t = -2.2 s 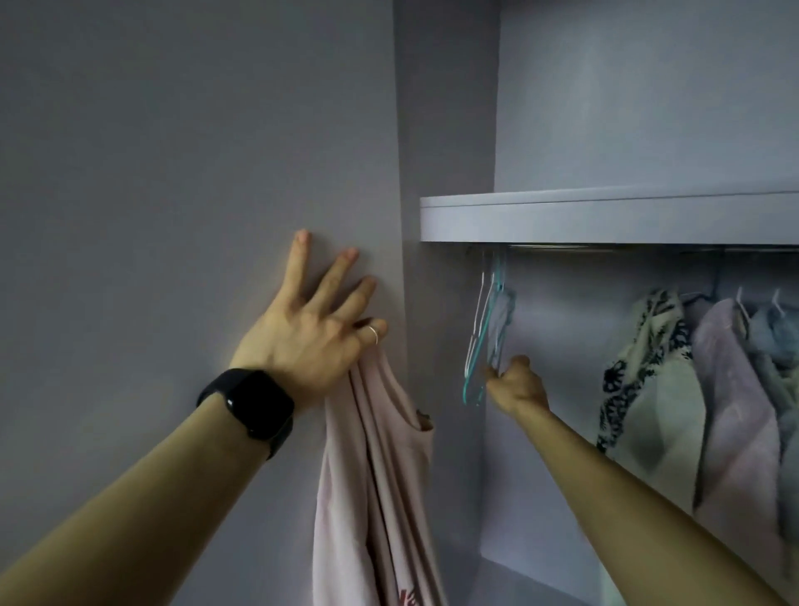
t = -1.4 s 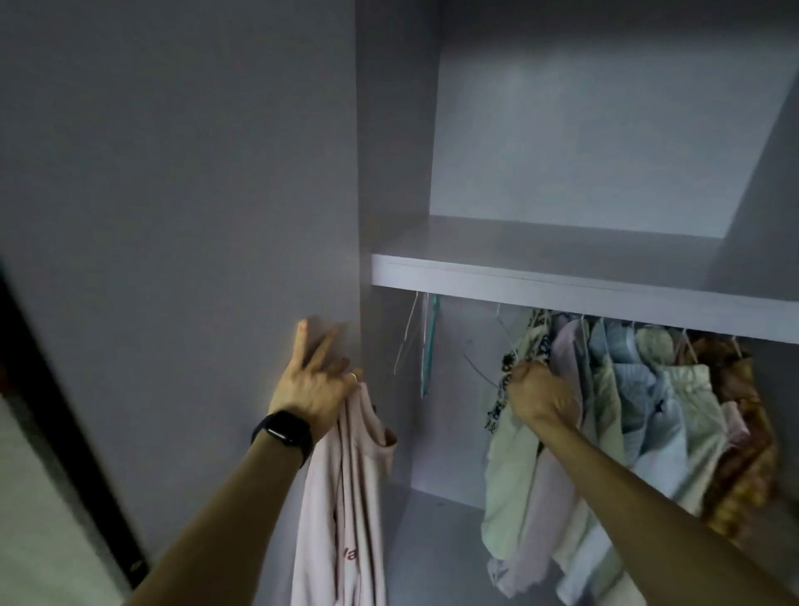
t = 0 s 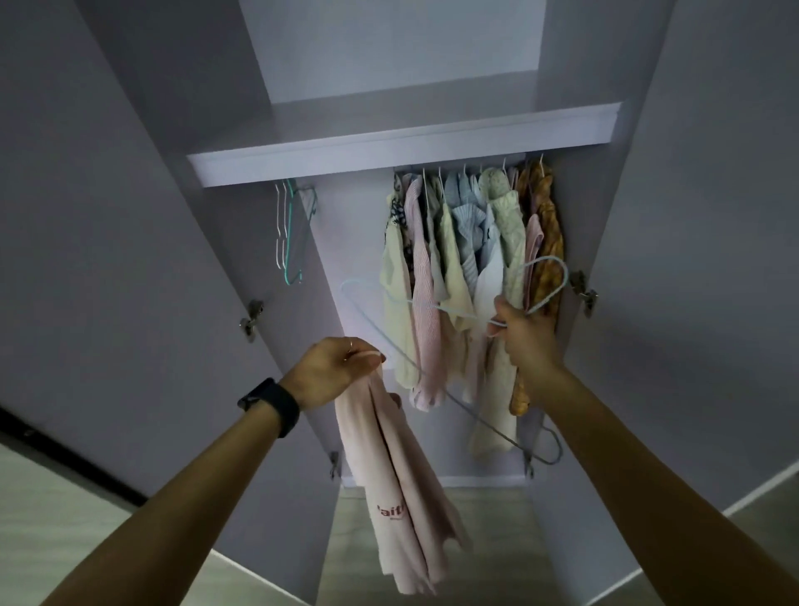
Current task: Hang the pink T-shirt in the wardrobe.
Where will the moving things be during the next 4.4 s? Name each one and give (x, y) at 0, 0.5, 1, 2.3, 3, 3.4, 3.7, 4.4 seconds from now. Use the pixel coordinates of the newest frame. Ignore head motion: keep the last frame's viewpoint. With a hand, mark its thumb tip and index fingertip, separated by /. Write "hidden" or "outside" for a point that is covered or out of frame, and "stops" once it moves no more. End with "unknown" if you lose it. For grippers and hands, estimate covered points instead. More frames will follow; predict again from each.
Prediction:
pink T-shirt: (393, 481) (357, 418) (353, 396) (406, 359) (365, 392) (388, 396) (392, 391) (378, 401)
light blue hanger: (459, 356) (439, 209) (367, 275) (397, 237) (356, 267) (359, 287) (371, 293) (357, 307)
left hand: (378, 355)/(381, 363) (351, 307)/(362, 310) (283, 218)/(273, 217) (352, 246)/(354, 244) (361, 211)/(355, 227) (363, 234)/(358, 255) (376, 241)/(372, 258) (368, 266)/(360, 257)
right hand: (496, 300)/(490, 328) (470, 219)/(475, 229) (398, 262)/(402, 266) (370, 179)/(409, 211) (433, 252)/(446, 273) (442, 281)/(448, 297) (438, 286)/(434, 275) (410, 314)/(428, 321)

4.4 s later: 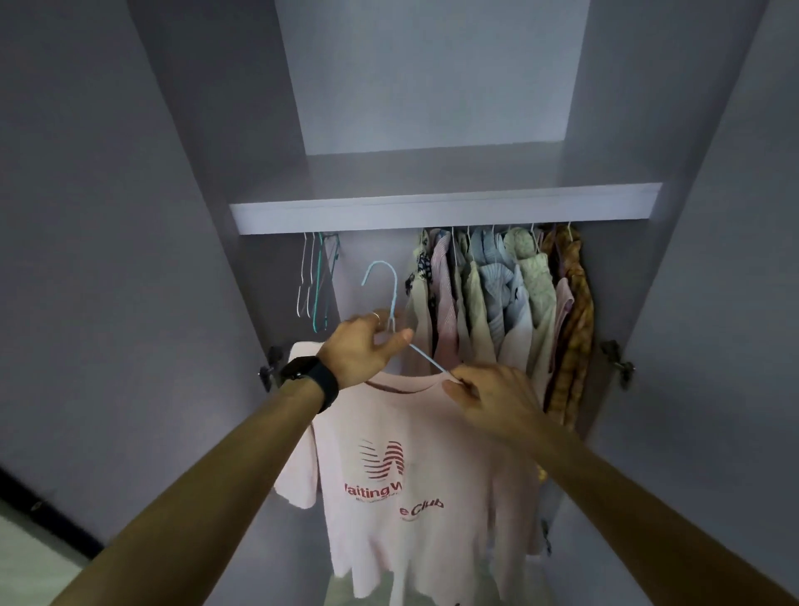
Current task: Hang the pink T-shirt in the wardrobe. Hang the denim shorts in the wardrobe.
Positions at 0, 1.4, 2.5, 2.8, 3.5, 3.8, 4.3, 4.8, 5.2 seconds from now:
pink T-shirt: (406, 475) (387, 353) (402, 352) (393, 344) (395, 337) stops
light blue hanger: (393, 372) (390, 279) (396, 268) (389, 255) (380, 256) stops
left hand: (409, 331)/(397, 318) (341, 258)/(328, 225) (346, 260)/(329, 224) (344, 268)/(324, 221) (502, 432)/(522, 381) outside unknown
right hand: (449, 383)/(468, 393) (400, 286)/(405, 294) (406, 284)/(413, 292) (400, 280)/(403, 269) (536, 484)/(553, 461) outside unknown

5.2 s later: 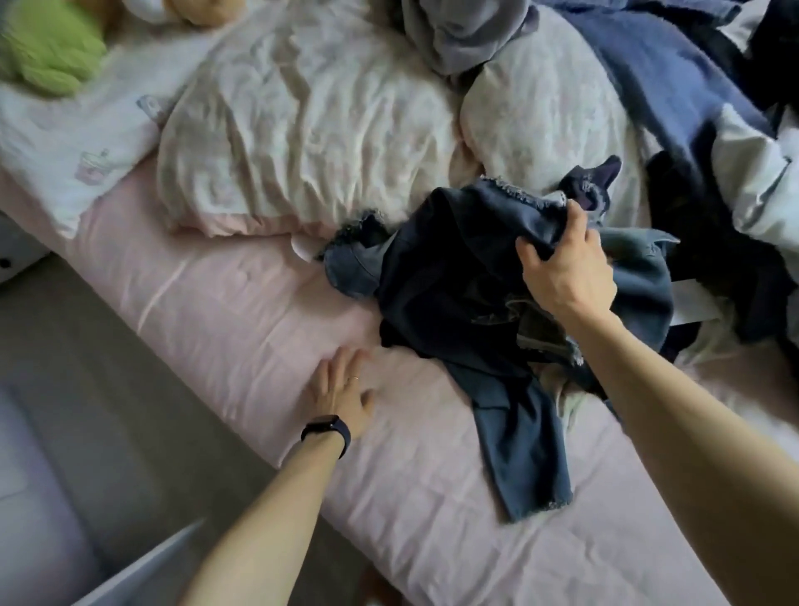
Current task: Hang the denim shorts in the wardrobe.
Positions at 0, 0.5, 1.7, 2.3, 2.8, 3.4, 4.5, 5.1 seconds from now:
frayed denim garment: (499, 306) (511, 353) hidden hidden hidden hidden hidden hidden
left hand: (367, 390)/(358, 349) (362, 345)/(356, 307) unknown
right hand: (520, 241)/(567, 205) (601, 405)/(588, 356) unknown

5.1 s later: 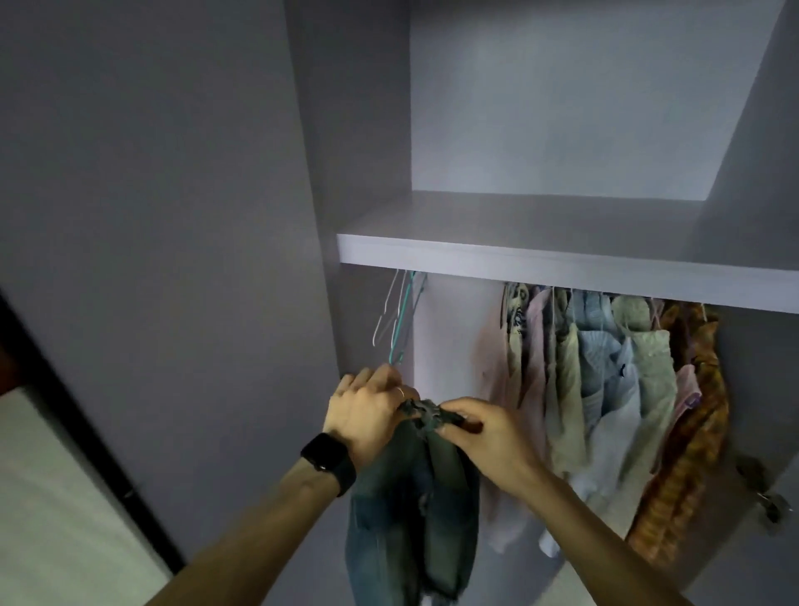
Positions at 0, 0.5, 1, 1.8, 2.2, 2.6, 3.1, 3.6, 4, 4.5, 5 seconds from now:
frayed denim garment: (415, 506) (334, 435) (319, 434) (333, 478) (431, 591) outside outside outside (525, 595) (518, 569) (464, 554)
teal plastic hanger: (401, 322) (401, 322) (396, 313) (457, 387) (481, 442) (581, 588) (638, 561) (620, 495) (613, 497) (655, 533) (651, 598)
left hand: (412, 411)/(412, 400) (310, 348)/(320, 332) (309, 352)/(319, 318) (349, 385)/(351, 367) (437, 473)/(441, 453) (502, 538)/(516, 524) (539, 536)/(538, 505) (435, 468)/(431, 461) (445, 479)/(440, 470) (436, 451)/(437, 452) (474, 441)/(470, 440)
right hand: (437, 430)/(435, 414) (400, 354)/(409, 342) (384, 356)/(395, 350) (482, 425)/(481, 468) (589, 573)/outside (612, 535)/(586, 537) (566, 543)/(571, 513) (596, 481)/(605, 506) (598, 475)/(620, 502) (609, 491)/(622, 499) (644, 551)/(636, 581)

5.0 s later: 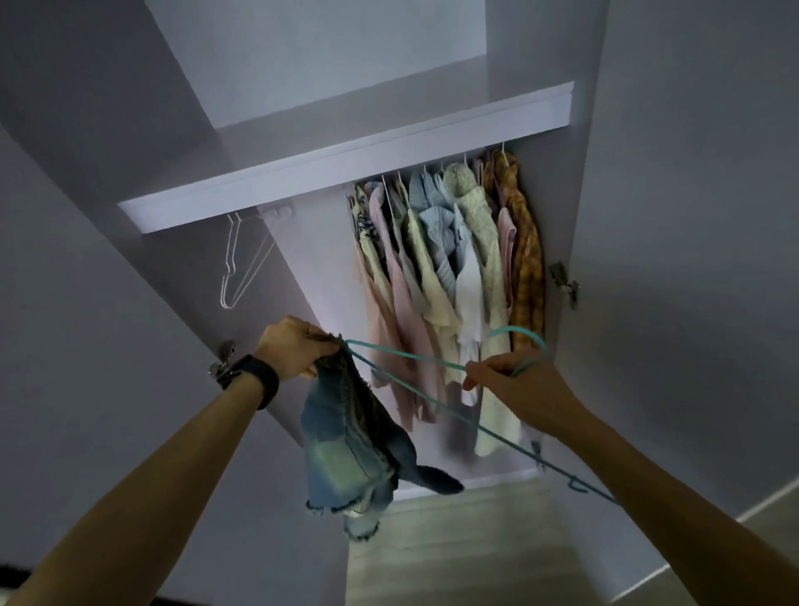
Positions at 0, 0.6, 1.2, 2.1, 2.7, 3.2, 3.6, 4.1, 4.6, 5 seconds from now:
frayed denim garment: (356, 437) (372, 416) (398, 422) (283, 377) (292, 415) (351, 398) (360, 383) (342, 407) (333, 383) (302, 381)
teal plastic hanger: (474, 394) (442, 399) (435, 363) (323, 233) (278, 286) (318, 312) (314, 316) (287, 330) (298, 315) (320, 318)
left hand: (335, 346)/(331, 347) (358, 331)/(360, 333) (371, 330)/(370, 322) (235, 250)/(233, 233) (188, 293)/(186, 286) (231, 324)/(231, 310) (220, 333)/(231, 304) (190, 346)/(199, 313) (229, 347)/(225, 331) (228, 304)/(232, 303)
right hand: (469, 364)/(466, 387) (420, 364)/(429, 386) (401, 323)/(408, 334) (306, 319)/(322, 308) (357, 354)/(355, 331) (442, 351)/(443, 348) (452, 321)/(458, 319) (452, 303)/(465, 312) (341, 258)/(353, 270) (335, 286)/(352, 300)

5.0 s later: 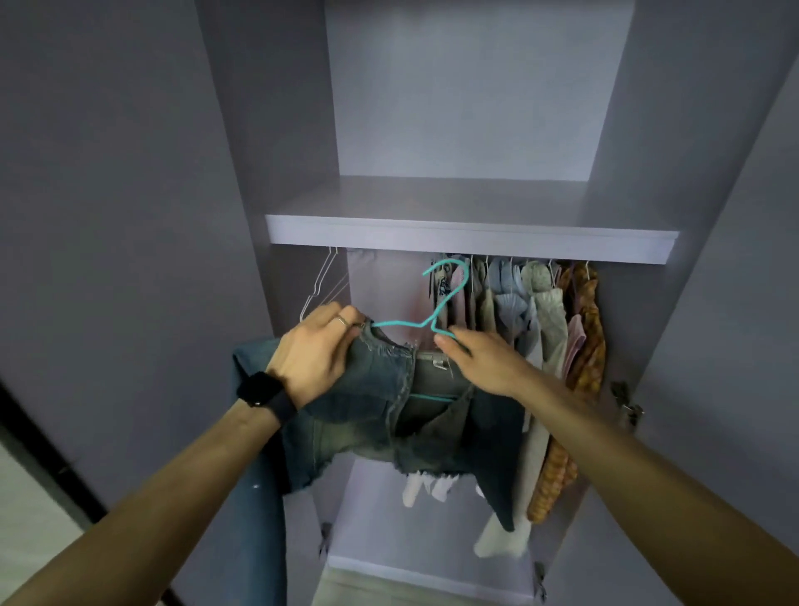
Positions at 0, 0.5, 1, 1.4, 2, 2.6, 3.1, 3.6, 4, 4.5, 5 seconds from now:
frayed denim garment: (387, 412) (371, 456) (378, 449) (385, 422) (412, 457) (415, 443) (405, 461) (387, 439) (385, 389) (389, 353) (408, 342)
teal plastic hanger: (418, 362) (375, 374) (384, 376) (398, 359) (412, 366) (404, 380) (403, 390) (378, 361) (392, 318) (405, 290) (421, 279)
left hand: (358, 327)/(358, 327) (329, 347)/(326, 330) (386, 339)/(375, 342) (397, 328)/(395, 334) (419, 326)/(410, 332) (408, 340)/(405, 349) (408, 345)/(402, 354) (334, 308)/(338, 273) (339, 265)/(338, 223) (343, 254)/(339, 225) (346, 252)/(340, 224)
right hand: (435, 338)/(442, 355) (423, 360)/(423, 353) (431, 351)/(435, 357) (449, 348)/(440, 329) (434, 338)/(434, 332) (472, 379)/(467, 369) (454, 391)/(460, 391) (406, 375)/(414, 381) (400, 338)/(404, 339) (405, 296)/(408, 300) (417, 290)/(430, 286)

